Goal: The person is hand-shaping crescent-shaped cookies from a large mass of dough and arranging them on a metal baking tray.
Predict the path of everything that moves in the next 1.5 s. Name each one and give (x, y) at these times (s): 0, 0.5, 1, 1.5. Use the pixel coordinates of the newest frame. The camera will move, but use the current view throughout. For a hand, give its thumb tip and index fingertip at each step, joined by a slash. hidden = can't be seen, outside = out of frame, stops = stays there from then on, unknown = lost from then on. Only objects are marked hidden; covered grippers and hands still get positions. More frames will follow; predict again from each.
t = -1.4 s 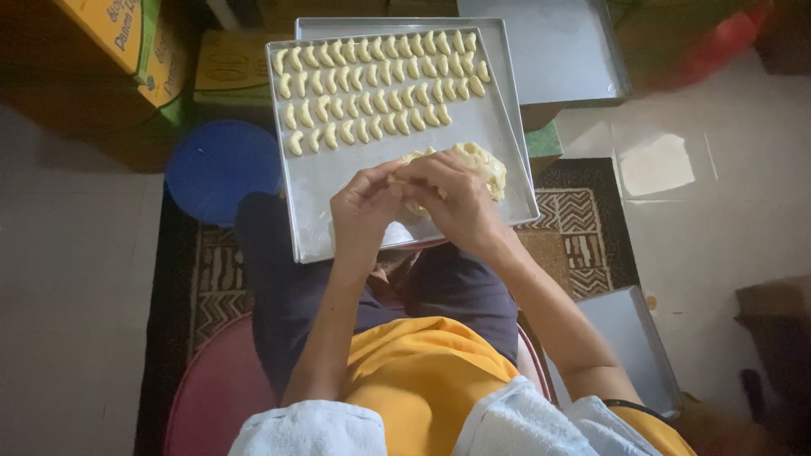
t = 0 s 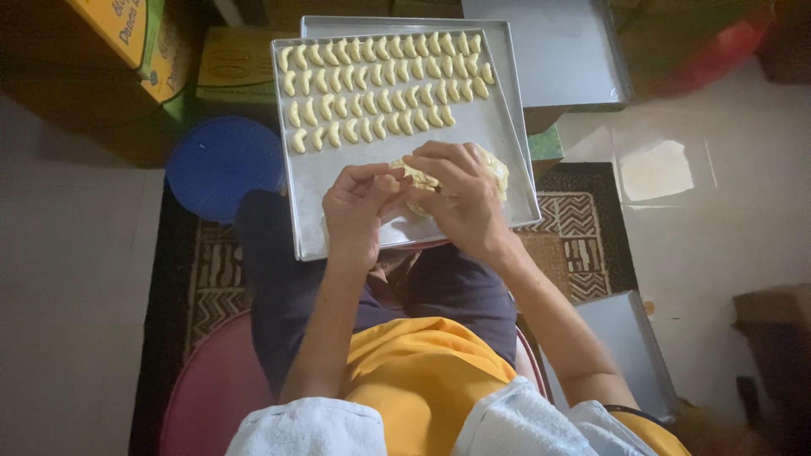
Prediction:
left hand: (393, 177)/(387, 165) (390, 175)/(392, 174) (398, 177)/(398, 192) (392, 178)/(396, 193)
right hand: (404, 189)/(404, 161) (395, 202)/(392, 170) (407, 198)/(398, 174) (403, 195)/(396, 183)

